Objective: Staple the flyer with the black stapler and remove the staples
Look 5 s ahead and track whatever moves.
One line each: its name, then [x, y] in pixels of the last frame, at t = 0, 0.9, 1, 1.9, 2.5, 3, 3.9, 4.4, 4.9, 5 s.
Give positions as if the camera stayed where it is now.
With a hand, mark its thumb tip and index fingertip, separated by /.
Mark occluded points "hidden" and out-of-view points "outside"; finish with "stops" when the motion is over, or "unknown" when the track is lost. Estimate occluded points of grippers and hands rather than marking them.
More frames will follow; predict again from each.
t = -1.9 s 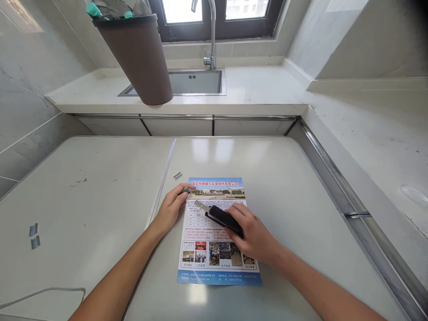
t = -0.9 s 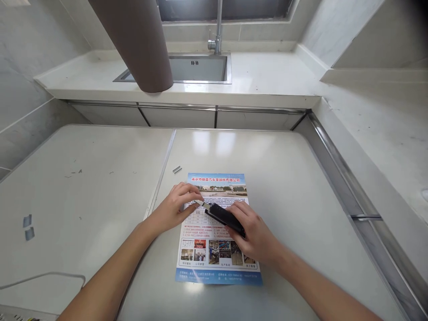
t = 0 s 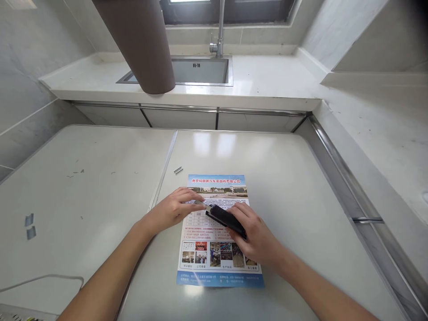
black stapler: [226, 220] [223, 245] [225, 233] [229, 218] [231, 221] [232, 220] [238, 206] [233, 222] [235, 232] [235, 232]
blue and white printed flyer: [219, 229] [216, 233] [228, 239] stops
strip of staples: hidden hidden hidden hidden hidden hidden [194, 203] [206, 206] [219, 209] [219, 211]
left hand: [195, 207]/[208, 209] [212, 232]/[212, 225] [209, 219]/[207, 212] [199, 201]/[208, 201] [211, 222]/[212, 213] [210, 220]/[212, 214] [195, 190]/[203, 190] [201, 192]/[202, 183] [217, 210]/[218, 207] [218, 212]/[217, 209]
right hand: [233, 229]/[224, 219] [226, 252]/[218, 242] [227, 239]/[221, 229] [232, 225]/[227, 214] [254, 221]/[244, 219] [240, 230]/[234, 212] [250, 215]/[236, 207] [239, 228]/[232, 221] [235, 250]/[228, 226] [235, 252]/[223, 219]

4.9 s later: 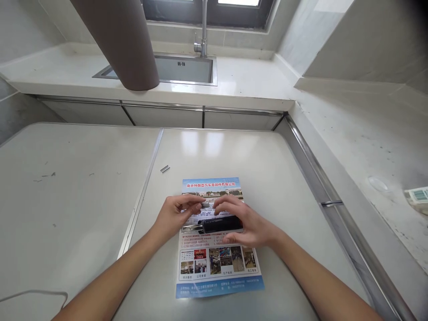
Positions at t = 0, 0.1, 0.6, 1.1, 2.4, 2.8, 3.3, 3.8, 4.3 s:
black stapler: [221, 224] [221, 224] [221, 224] [221, 224] [223, 208] [223, 208] [224, 208] [227, 207] [220, 230]
strip of staples: [206, 203] [205, 204] [237, 172] [250, 168] stops
strip of staples: [165, 169] [165, 169] [165, 169] [169, 177] [195, 197] hidden hidden hidden hidden
left hand: [204, 205]/[205, 202] [206, 207]/[204, 204] [184, 189]/[183, 190] [167, 181]/[171, 179] [193, 202]/[199, 196] [200, 210]/[206, 208] [200, 210]/[205, 206] [194, 211]/[207, 209] [209, 224]/[215, 219]
right hand: [222, 241]/[215, 219] [221, 243]/[210, 212] [240, 188]/[237, 176] [250, 177]/[249, 167] [225, 212]/[218, 202] [224, 213]/[217, 202] [224, 213]/[218, 202] [227, 211]/[221, 200] [223, 233]/[212, 219]

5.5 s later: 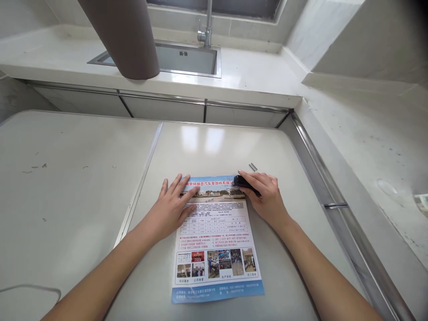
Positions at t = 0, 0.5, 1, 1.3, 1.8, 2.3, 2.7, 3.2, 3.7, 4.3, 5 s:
black stapler: [247, 184] [245, 181] [246, 180] [246, 180] [246, 181] [247, 181] [254, 177] [223, 201] [248, 209] [254, 212] [249, 212]
blue and white printed flyer: [215, 233] [215, 233] [215, 233] [215, 233] [215, 233] [215, 233] [215, 233] [215, 233] [254, 230] stops
left hand: [192, 204]/[198, 188] [194, 204]/[199, 189] [195, 205]/[200, 189] [196, 205]/[199, 190] [196, 206]/[200, 190] [196, 205]/[200, 190] [194, 204]/[199, 189] [192, 199]/[198, 185] [186, 194]/[192, 185] [184, 191]/[191, 185] [175, 181]/[180, 177]
right hand: [245, 186]/[238, 174] [244, 184]/[231, 175] [243, 184]/[230, 176] [242, 184]/[229, 175] [244, 185]/[229, 175] [246, 189]/[225, 177] [262, 185]/[248, 167] [233, 210]/[224, 195] [257, 222]/[250, 214] [257, 214]/[258, 210] [236, 182]/[236, 164]

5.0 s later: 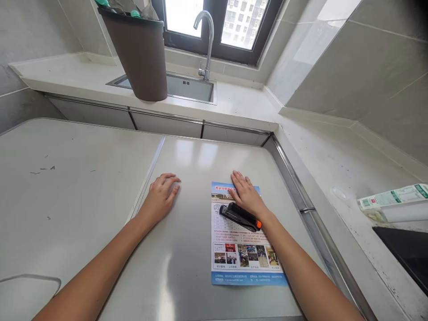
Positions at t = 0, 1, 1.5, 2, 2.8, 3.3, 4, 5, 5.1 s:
black stapler: [240, 217] [171, 197] [170, 196] [170, 197] [210, 203] stops
blue and white printed flyer: [243, 232] [174, 213] [174, 213] [174, 213] [211, 217] [212, 223] stops
left hand: [177, 185]/[180, 183] [152, 176]/[156, 176] [154, 179]/[157, 176] [154, 179]/[157, 176] [180, 203]/[197, 197] [190, 208]/[194, 201] [191, 208]/[193, 204] [191, 194]/[194, 188] [191, 195]/[194, 190]
right hand: [228, 190]/[229, 175] [226, 169]/[227, 176] [246, 171]/[245, 179] [186, 190]/[174, 186] [218, 208]/[217, 201] [218, 210]/[216, 199] [223, 207]/[227, 208] [220, 220]/[207, 219] [218, 224]/[205, 221]

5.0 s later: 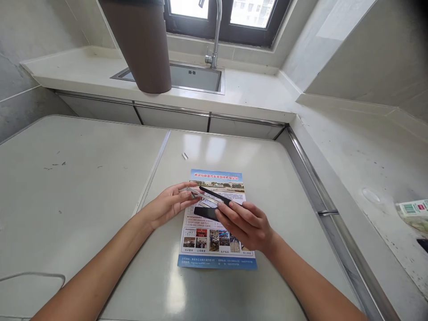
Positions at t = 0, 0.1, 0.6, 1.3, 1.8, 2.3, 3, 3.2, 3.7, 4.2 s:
black stapler: [217, 205] [215, 206] [223, 198] [228, 211] [228, 211] [228, 211] [228, 211] [228, 211] [229, 211] [228, 204]
strip of staples: [185, 156] [185, 156] [185, 156] [185, 156] [185, 156] [185, 156] [185, 156] [187, 160] [196, 173] [208, 191]
strip of staples: [195, 193] [188, 193] [190, 188] [210, 216] [259, 175] [257, 169] [258, 166] stops
left hand: [194, 193]/[199, 186] [194, 193]/[199, 187] [191, 185]/[193, 179] [206, 217]/[209, 218] [200, 200]/[199, 183] [204, 213]/[210, 191] [181, 171]/[187, 165] [180, 163]/[188, 158] [194, 183]/[198, 182] [201, 198]/[208, 193]
right hand: [225, 222]/[211, 220] [223, 225]/[209, 223] [229, 203]/[226, 194] [215, 225]/[208, 219] [262, 180]/[258, 179] [259, 177]/[255, 171] [262, 177]/[256, 177] [261, 178]/[255, 177] [236, 215]/[229, 198] [233, 207]/[227, 197]

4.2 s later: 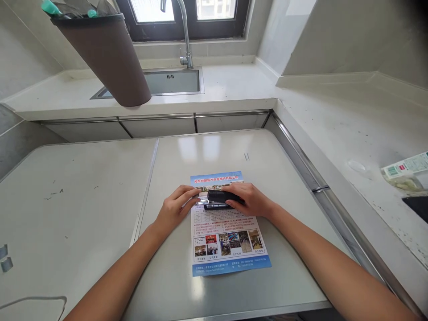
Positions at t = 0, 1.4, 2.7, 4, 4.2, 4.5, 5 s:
black stapler: [224, 199] [224, 200] [223, 200] [215, 211] [218, 204] [231, 179] [248, 168]
blue and white printed flyer: [224, 220] [224, 220] [224, 220] [224, 220] [224, 220] [226, 218] [217, 230]
left hand: [196, 199]/[202, 192] [202, 206]/[207, 205] [200, 205]/[205, 203] [203, 209]/[201, 207] [199, 201]/[199, 199] [198, 200]/[200, 184] [196, 203]/[199, 189]
right hand: [228, 201]/[221, 192] [228, 204]/[221, 195] [228, 203]/[221, 195] [217, 218]/[212, 203] [219, 207]/[215, 197] [237, 181]/[234, 172] [251, 169]/[247, 161]

